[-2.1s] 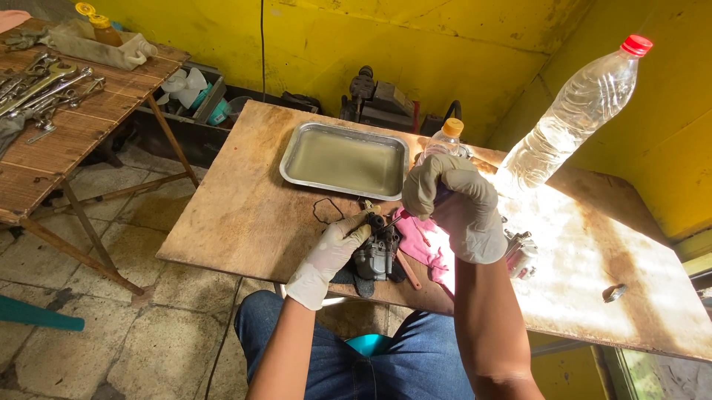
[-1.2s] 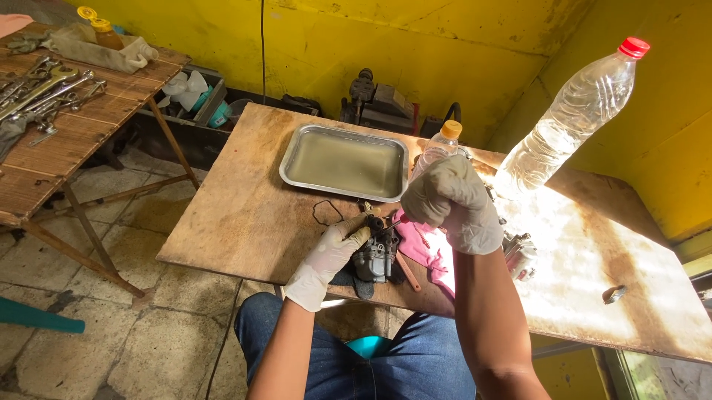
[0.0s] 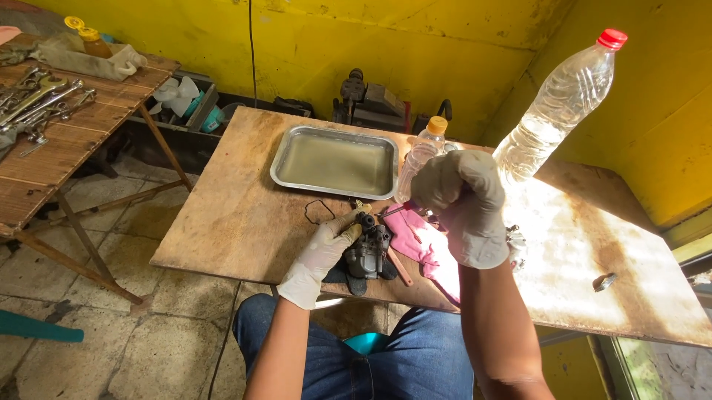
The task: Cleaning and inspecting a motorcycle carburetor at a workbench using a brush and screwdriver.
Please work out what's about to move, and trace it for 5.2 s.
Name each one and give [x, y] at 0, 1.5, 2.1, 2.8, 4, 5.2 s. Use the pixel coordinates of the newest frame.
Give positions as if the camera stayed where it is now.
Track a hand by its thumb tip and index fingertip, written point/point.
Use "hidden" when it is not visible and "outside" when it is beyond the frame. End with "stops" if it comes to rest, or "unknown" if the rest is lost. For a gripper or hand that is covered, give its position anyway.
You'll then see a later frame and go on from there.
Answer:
purple-handled screwdriver: [407, 207] [434, 243] stops
gray open-top carburetor: [368, 246] [368, 244] [373, 244] [394, 240] [442, 245] [580, 222]
left hand: [367, 223]/[371, 206] [369, 224]/[370, 205] [361, 219]/[368, 206] [375, 212]/[375, 188] [348, 240]/[358, 220] [360, 242]/[363, 217]
right hand: [463, 160]/[453, 196] [347, 275]/[384, 217] [353, 267]/[382, 220] [362, 261]/[398, 213] [464, 239]/[437, 222] [564, 233]/[587, 208]

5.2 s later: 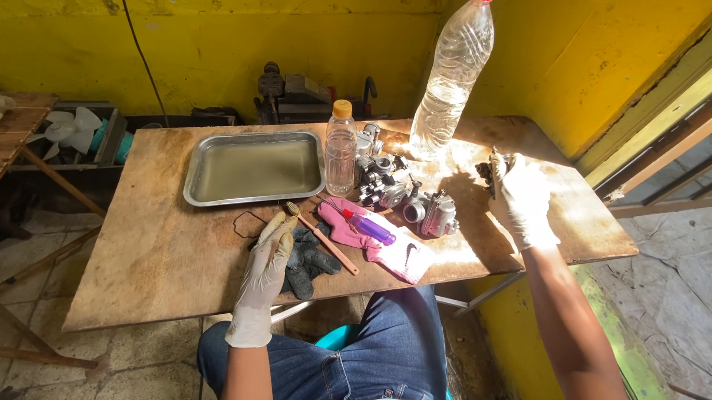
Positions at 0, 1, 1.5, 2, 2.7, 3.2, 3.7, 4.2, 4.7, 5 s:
gray carburetor with round cap: [432, 212] [432, 212] [432, 212] [432, 212] [432, 212] [426, 207] [439, 211] [451, 219] [396, 240] [357, 230]
left hand: [294, 245]/[293, 219] [302, 243]/[283, 215] [293, 243]/[289, 221] [293, 242]/[285, 218] [288, 242]/[291, 222] [288, 243]/[288, 221] [288, 245]/[290, 223] [290, 244]/[288, 221] [279, 245]/[286, 224] [283, 242]/[281, 220]
right hand: [485, 186]/[500, 158] [476, 230]/[486, 198] [462, 233]/[472, 213] [442, 237]/[469, 208] [432, 230]/[475, 192] [407, 213]/[455, 174] [420, 219]/[468, 183] [436, 235]/[489, 198] [410, 257]/[413, 202] [349, 257]/[381, 199]

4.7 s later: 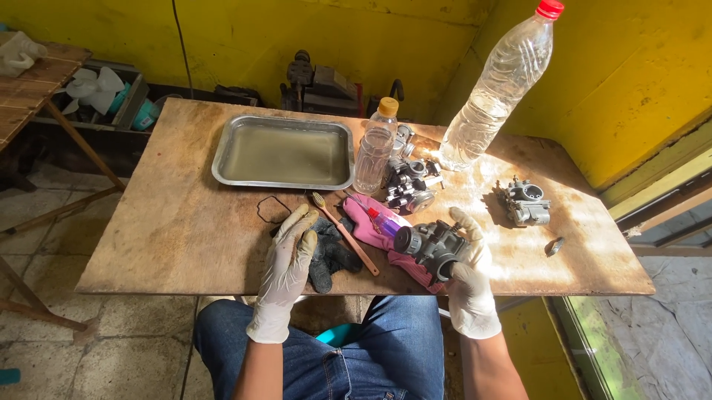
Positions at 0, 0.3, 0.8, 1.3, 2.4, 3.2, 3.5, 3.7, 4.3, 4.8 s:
gray carburetor with round cap: [434, 247] [393, 231] [349, 230] [321, 226] [285, 216] [285, 205] [279, 197] [276, 199] [273, 213] [297, 219]
left hand: [311, 235]/[317, 214] [314, 232]/[313, 210] [317, 239]/[311, 211] [325, 263]/[328, 233] [256, 214]/[269, 204] [247, 203]/[280, 191] [243, 195]/[302, 185] [245, 196]/[301, 183] [231, 211]/[283, 199] [267, 209]/[292, 201]
right hand: [453, 266]/[453, 211] [384, 258]/[422, 203] [352, 239]/[373, 196] [317, 233]/[341, 204] [336, 183]/[320, 170] [362, 172]/[330, 164] [368, 170]/[336, 162] [351, 188]/[314, 181] [346, 257]/[334, 190] [360, 236]/[332, 204]

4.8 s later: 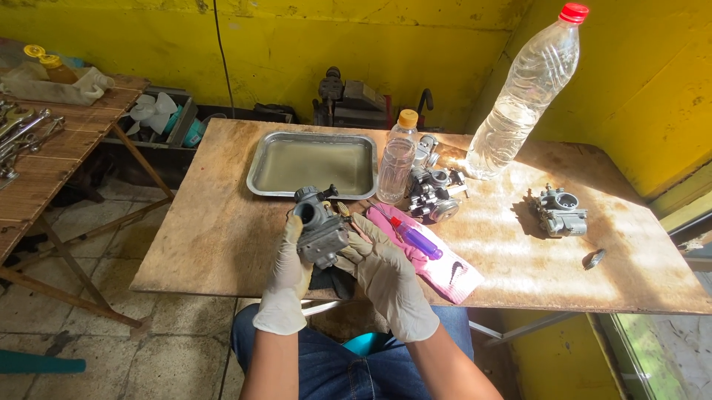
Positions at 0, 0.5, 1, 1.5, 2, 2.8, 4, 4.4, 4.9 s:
gray carburetor with round cap: [319, 228] [336, 233] [336, 232] [335, 233] [325, 241] [325, 251] stops
left hand: [291, 218]/[316, 211] [308, 215]/[322, 212] [329, 235]/[335, 219] [357, 254]/[332, 224] [348, 245]/[323, 220] [361, 245]/[314, 219] [351, 239]/[315, 218] [333, 229]/[297, 213] [349, 241]/[315, 214]
right hand: [375, 244]/[351, 213] [371, 231]/[359, 217] [369, 228]/[358, 213] [370, 225]/[361, 206] [324, 211]/[334, 210] [316, 221]/[334, 219] [317, 233]/[340, 222] [322, 237]/[343, 220] [322, 240]/[338, 223]

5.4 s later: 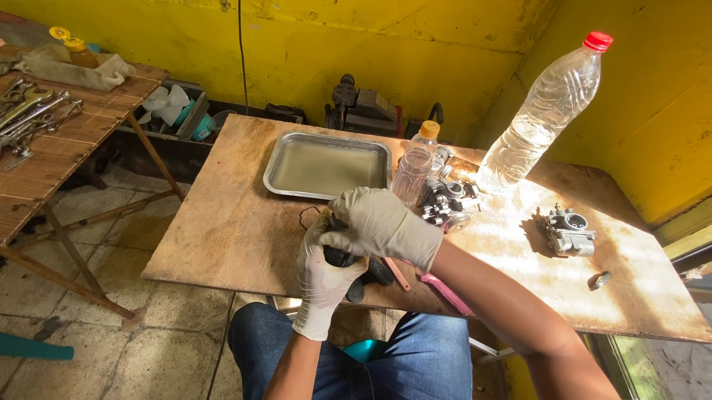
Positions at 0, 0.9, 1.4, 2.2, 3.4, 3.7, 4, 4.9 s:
right hand: [328, 240]/[348, 219] [329, 227]/[352, 216] [334, 239]/[341, 225] [338, 238]/[343, 218] [342, 215]/[339, 207] [337, 246]/[344, 222] [333, 243]/[337, 213] [341, 249]/[327, 212]

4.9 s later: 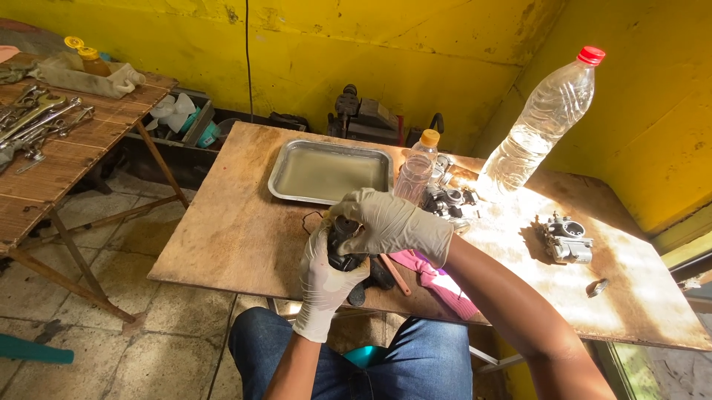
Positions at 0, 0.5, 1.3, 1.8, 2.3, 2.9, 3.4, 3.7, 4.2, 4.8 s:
left hand: [365, 256]/[333, 221] [357, 245]/[333, 221] [351, 241]/[320, 221] [374, 252]/[346, 231] [369, 248]/[331, 218] [366, 258]/[340, 231] [362, 249]/[334, 222] [366, 257]/[335, 232] [360, 256]/[334, 223] [368, 253]/[343, 224]
right hand: [342, 253]/[330, 217] [341, 252]/[342, 220] [341, 250]/[346, 221] [333, 243]/[352, 228] [335, 246]/[354, 225] [343, 244]/[328, 225] [340, 246]/[345, 227] [336, 250]/[346, 222] [341, 244]/[342, 225] [346, 251]/[324, 231]

